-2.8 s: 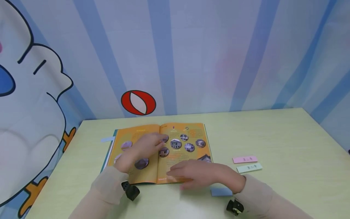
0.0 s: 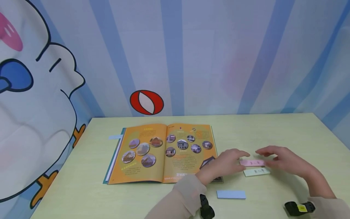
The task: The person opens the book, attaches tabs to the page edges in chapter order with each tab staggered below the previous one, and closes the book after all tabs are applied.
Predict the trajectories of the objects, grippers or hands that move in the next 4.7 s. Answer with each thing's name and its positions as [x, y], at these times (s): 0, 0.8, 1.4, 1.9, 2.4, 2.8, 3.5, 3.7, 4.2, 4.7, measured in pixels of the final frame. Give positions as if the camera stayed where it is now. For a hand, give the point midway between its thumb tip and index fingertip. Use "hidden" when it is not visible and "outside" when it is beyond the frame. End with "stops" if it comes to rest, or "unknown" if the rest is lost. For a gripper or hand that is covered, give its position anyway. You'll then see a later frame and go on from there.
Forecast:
pink sticky tab pad: [252, 164] [252, 164] [253, 163] [253, 161] [252, 159] [251, 156] [246, 156] [244, 156] [240, 158] [235, 161]
pink tab with handwriting: [252, 163] [252, 163] [253, 163] [253, 161] [252, 158] [251, 155] [246, 156] [244, 155] [240, 157] [235, 161]
left hand: [242, 157] [244, 159] [241, 158] [241, 158] [241, 156] [240, 153] [235, 153] [234, 153] [229, 155] [225, 158]
right hand: [252, 153] [252, 156] [250, 157] [249, 158] [248, 156] [248, 154] [244, 155] [242, 155] [238, 157] [234, 161]

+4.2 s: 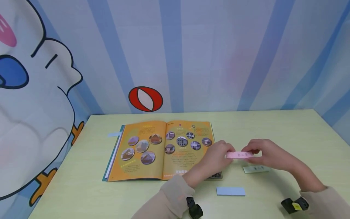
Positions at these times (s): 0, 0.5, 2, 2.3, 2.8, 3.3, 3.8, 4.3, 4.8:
pink sticky tab pad: [240, 155] [235, 159] [229, 174] [232, 173] stops
pink tab with handwriting: [240, 155] [235, 158] [229, 174] [232, 172] stops
left hand: [229, 152] [224, 155] [219, 171] [222, 170] stops
right hand: [238, 154] [233, 158] [227, 171] [230, 170] [231, 168] [235, 164] [235, 160] stops

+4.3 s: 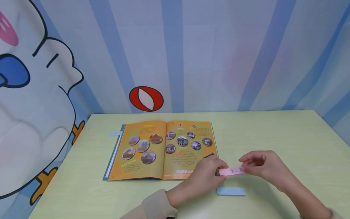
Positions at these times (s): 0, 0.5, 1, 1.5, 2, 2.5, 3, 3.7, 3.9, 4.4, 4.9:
pink sticky tab pad: [233, 171] [233, 171] [233, 171] [234, 171] [235, 171] [236, 171] [237, 172] [238, 172] [239, 172] stops
pink tab with handwriting: [233, 170] [233, 170] [233, 171] [234, 171] [235, 171] [236, 171] [238, 171] [239, 171] [240, 171] [241, 171] [242, 171]
left hand: [223, 168] [223, 168] [223, 168] [224, 168] [226, 167] [226, 168] [227, 168] [229, 169] [229, 169] stops
right hand: [235, 160] [234, 161] [234, 163] [235, 164] [236, 164] [237, 164] [240, 164] [242, 164] [243, 164] [246, 163] [247, 162]

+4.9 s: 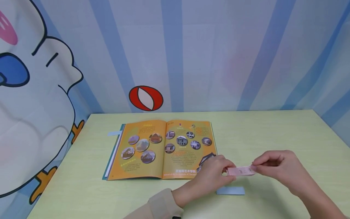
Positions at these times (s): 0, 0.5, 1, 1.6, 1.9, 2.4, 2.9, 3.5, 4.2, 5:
pink sticky tab pad: [241, 173] [242, 177] [243, 191] [239, 202] [236, 203] [234, 205] stops
pink tab with handwriting: [242, 170] [245, 166] [245, 164] [244, 164] [243, 164] [240, 163] [238, 157] [230, 141] [221, 141] [221, 143]
left hand: [231, 169] [229, 174] [231, 186] [228, 196] [224, 198] [221, 201] [226, 193] [210, 154] [202, 139] [209, 148]
right hand: [247, 161] [252, 157] [253, 156] [251, 156] [250, 156] [248, 154] [243, 148] [234, 134] [223, 134] [222, 136]

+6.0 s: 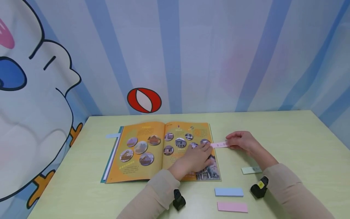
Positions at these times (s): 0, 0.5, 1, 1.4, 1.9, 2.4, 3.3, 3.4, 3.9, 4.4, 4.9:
right hand: [221, 138] [221, 138] [221, 139] [220, 139] [220, 139] [220, 139] [223, 139] [223, 139] [227, 142] [223, 149] [215, 157]

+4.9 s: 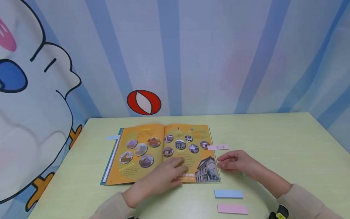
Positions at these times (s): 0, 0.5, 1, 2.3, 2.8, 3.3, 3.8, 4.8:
pink tab with handwriting: [218, 147] [218, 147] [218, 147] [218, 147] [218, 145] [219, 139] [217, 133] [193, 130]
left hand: [185, 170] [186, 170] [187, 171] [185, 169] [185, 169] [186, 168] [188, 167] [194, 146]
right hand: [215, 158] [213, 160] [213, 160] [212, 159] [211, 156] [211, 152] [210, 147] [193, 145]

